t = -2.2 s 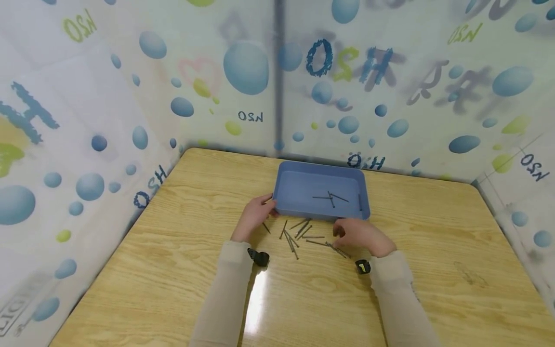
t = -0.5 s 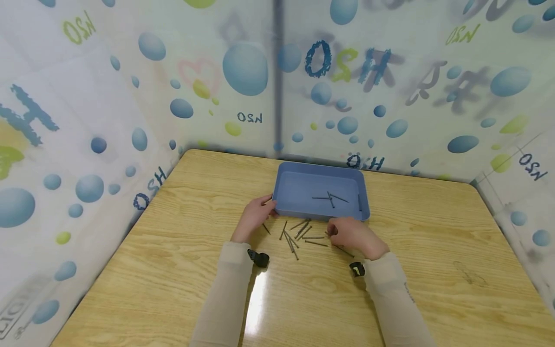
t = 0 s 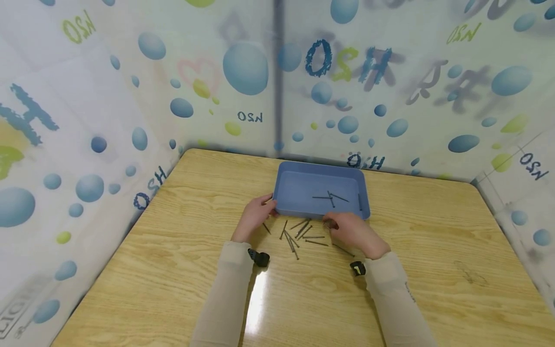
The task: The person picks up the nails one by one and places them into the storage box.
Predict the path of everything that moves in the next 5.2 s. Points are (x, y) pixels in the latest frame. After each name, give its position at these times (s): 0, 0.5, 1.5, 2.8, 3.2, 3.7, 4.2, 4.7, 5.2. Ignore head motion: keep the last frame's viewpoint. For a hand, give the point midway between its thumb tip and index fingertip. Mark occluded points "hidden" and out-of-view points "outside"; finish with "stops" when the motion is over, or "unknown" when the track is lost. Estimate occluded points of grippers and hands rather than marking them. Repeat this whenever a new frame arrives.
dark metal nail: (327, 223) (328, 216) (328, 203) hidden hidden hidden hidden hidden hidden
right hand: (322, 225) (321, 219) (321, 206) (306, 194) (303, 195) (305, 195) (305, 196) (316, 201) (323, 205)

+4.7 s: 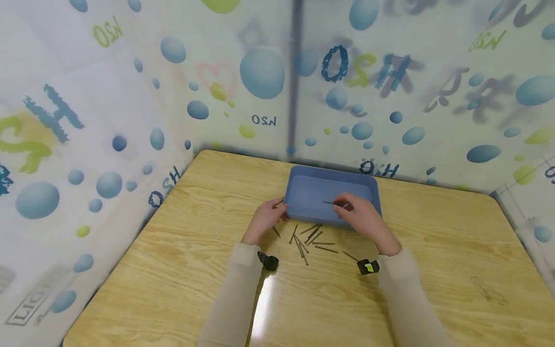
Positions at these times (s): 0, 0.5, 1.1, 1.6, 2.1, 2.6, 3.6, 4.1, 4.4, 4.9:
right hand: (328, 206) (335, 211) (326, 222) (326, 229) (322, 235) (316, 237) (318, 242) stops

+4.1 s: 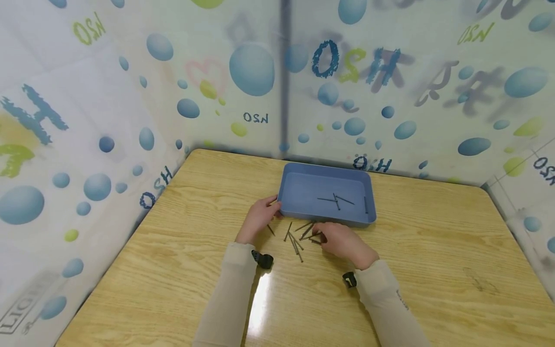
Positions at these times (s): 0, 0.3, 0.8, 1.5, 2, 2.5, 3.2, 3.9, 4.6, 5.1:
dark metal nail: (316, 237) (318, 235) (318, 235) (319, 230) (321, 225) (323, 225) (332, 219) (339, 210) (341, 206) (339, 200)
right hand: (313, 239) (315, 240) (316, 239) (314, 230) (316, 228) (317, 227) (323, 220) (330, 211) (333, 207) (334, 201)

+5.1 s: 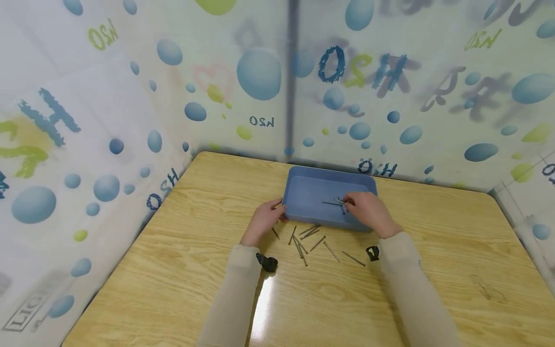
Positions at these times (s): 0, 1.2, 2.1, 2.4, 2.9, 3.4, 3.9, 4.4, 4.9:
right hand: (339, 205) (340, 203) (340, 205) (335, 203) (334, 200) (345, 203) (337, 211) (328, 215) (319, 225)

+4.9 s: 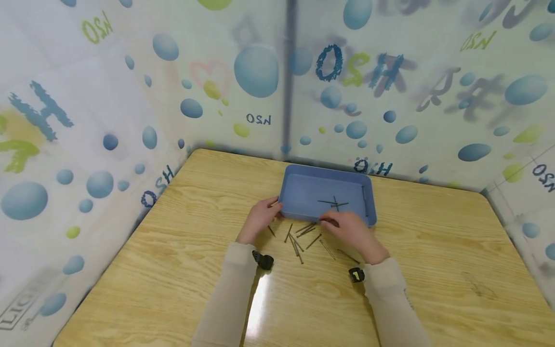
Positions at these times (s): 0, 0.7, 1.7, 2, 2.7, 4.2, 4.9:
thin gray metal nail: (327, 249) hidden hidden hidden hidden (330, 213) (331, 190)
right hand: (315, 223) (307, 237) (311, 239) (312, 239) (317, 239) (331, 213) (329, 195)

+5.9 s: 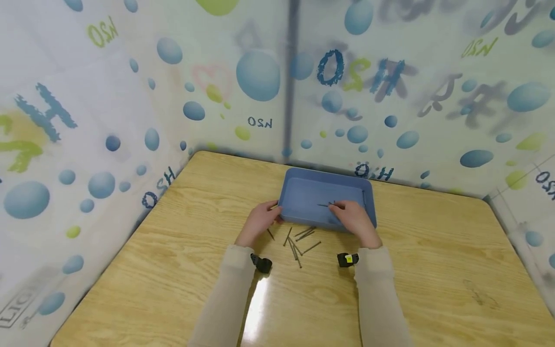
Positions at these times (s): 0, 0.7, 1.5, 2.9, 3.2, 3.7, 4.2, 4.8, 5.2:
right hand: (326, 206) (325, 212) (324, 205) (302, 221) (299, 233) (293, 242) (297, 243) stops

